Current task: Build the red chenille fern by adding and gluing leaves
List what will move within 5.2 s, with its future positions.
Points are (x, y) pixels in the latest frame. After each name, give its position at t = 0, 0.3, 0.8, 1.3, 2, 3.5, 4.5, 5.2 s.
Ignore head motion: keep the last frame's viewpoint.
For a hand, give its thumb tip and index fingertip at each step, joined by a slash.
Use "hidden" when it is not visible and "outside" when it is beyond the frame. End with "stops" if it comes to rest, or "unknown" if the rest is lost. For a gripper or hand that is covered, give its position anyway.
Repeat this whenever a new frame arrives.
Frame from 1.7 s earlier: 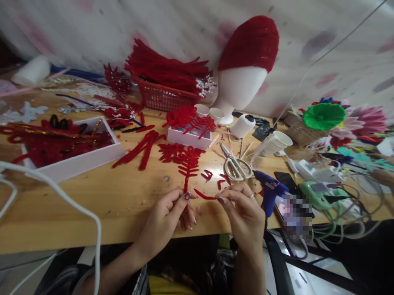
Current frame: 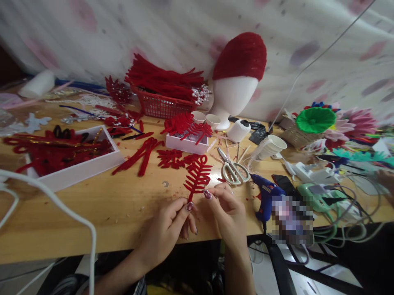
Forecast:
right hand: (207, 193)/(204, 194) (206, 193)/(203, 195) (240, 182)/(222, 169) (237, 185)/(217, 172) (232, 186)/(215, 175) (233, 194)/(215, 185) (210, 191)/(206, 187) (209, 193)/(207, 197)

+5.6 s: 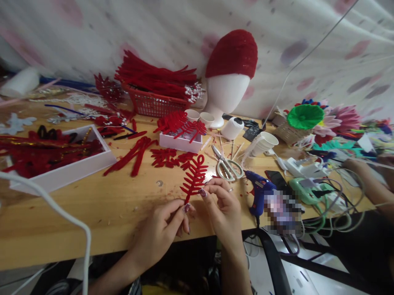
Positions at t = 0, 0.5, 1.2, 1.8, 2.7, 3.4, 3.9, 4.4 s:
red chenille fern: (195, 176) (187, 173) (178, 168) (186, 171) (179, 169) (180, 170) (187, 173) (163, 167)
short red chenille leaf piece: hidden hidden hidden hidden (189, 188) (186, 193) (184, 201) (294, 200)
left hand: (187, 206)/(191, 221) (185, 199)/(188, 210) (180, 195)/(183, 198) (186, 205)/(185, 206) (180, 202)/(181, 205) (181, 201)/(182, 205) (186, 207)/(186, 208) (171, 196)/(174, 198)
right hand: (204, 188)/(200, 193) (250, 195)/(245, 206) (251, 186)/(252, 192) (200, 189)/(196, 182) (203, 190)/(200, 191) (200, 193)/(198, 196) (195, 199)/(194, 199) (313, 221)/(301, 217)

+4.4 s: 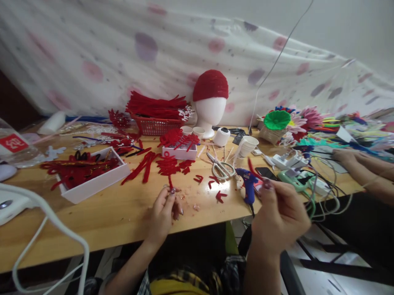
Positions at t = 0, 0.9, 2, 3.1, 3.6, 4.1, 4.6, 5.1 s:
red chenille fern: (169, 170) (168, 168) (174, 169) (171, 172) (186, 171) stops
short red chenille leaf piece: (254, 171) hidden (185, 193) (192, 195) (191, 184) (189, 182) (190, 183) hidden
left hand: (177, 189)/(179, 193) (176, 191)/(178, 196) (180, 192)/(182, 199) (184, 191)/(183, 203) (183, 195)/(189, 200) (185, 195)/(192, 206) (185, 197)/(193, 204) (184, 191)/(189, 197)
right hand: (264, 180)/(260, 182) (245, 200)/(238, 189) (195, 197)/(196, 194) (201, 198)/(197, 199) (198, 182)/(198, 187) (194, 179)/(194, 187) (196, 180)/(197, 188) (193, 182)/(195, 190)

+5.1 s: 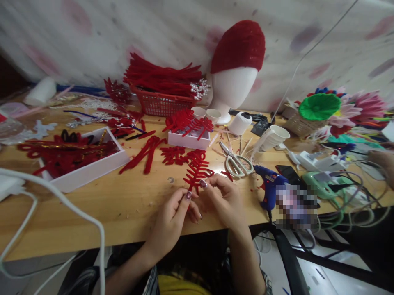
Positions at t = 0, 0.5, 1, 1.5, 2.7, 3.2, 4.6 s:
red chenille fern: (197, 170) (196, 171) (198, 171) (197, 171) (179, 162) (190, 165) (205, 167)
blue hot glue gun: (268, 182) (268, 182) (268, 182) (268, 182) (268, 182) (274, 182) (235, 214)
left hand: (191, 192)/(197, 199) (192, 194)/(196, 202) (193, 195)/(197, 203) (192, 195)/(197, 200) (188, 189)/(188, 189) (193, 192)/(195, 199) (197, 197)/(198, 211)
right hand: (204, 182)/(205, 192) (203, 184)/(203, 187) (200, 187)/(202, 190) (199, 186)/(200, 189) (270, 200)/(265, 200) (262, 179)/(262, 191) (221, 212)/(230, 224)

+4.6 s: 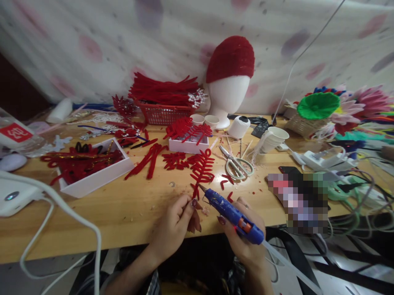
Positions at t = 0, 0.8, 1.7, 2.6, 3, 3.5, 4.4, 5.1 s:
red chenille fern: (203, 170) (205, 170) (194, 168) (182, 167) (172, 167) (174, 168) (182, 168) (196, 174)
blue hot glue gun: (233, 215) (239, 213) (271, 183) (272, 188) stops
short red chenille leaf piece: hidden hidden hidden (206, 193) (192, 201) (197, 203) (202, 205) (204, 192)
left hand: (195, 199)/(198, 213) (194, 198)/(197, 213) (192, 197)/(194, 206) (188, 197)/(192, 206) (189, 195)/(188, 207) (189, 197)/(188, 207) (193, 201)/(191, 212) (199, 206)/(197, 221)
right hand: (220, 213)/(228, 225) (226, 213)/(226, 220) (252, 190)/(246, 189) (207, 185)/(206, 177) (201, 194)/(202, 194) (206, 199)/(207, 200) (213, 198)/(212, 202) (211, 187)/(209, 192)

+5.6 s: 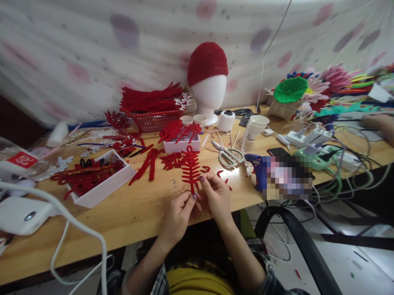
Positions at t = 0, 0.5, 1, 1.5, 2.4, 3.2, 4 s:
left hand: (197, 194)/(200, 206) (198, 195)/(199, 208) (197, 193)/(197, 207) (196, 193)/(197, 207) (197, 193)/(197, 207) (178, 179)/(178, 175) (187, 167)/(186, 172)
right hand: (201, 177)/(200, 181) (202, 176)/(202, 180) (207, 175)/(204, 176) (201, 179)/(200, 180) (200, 179)/(198, 180) (196, 186)/(195, 193) (197, 188)/(197, 195)

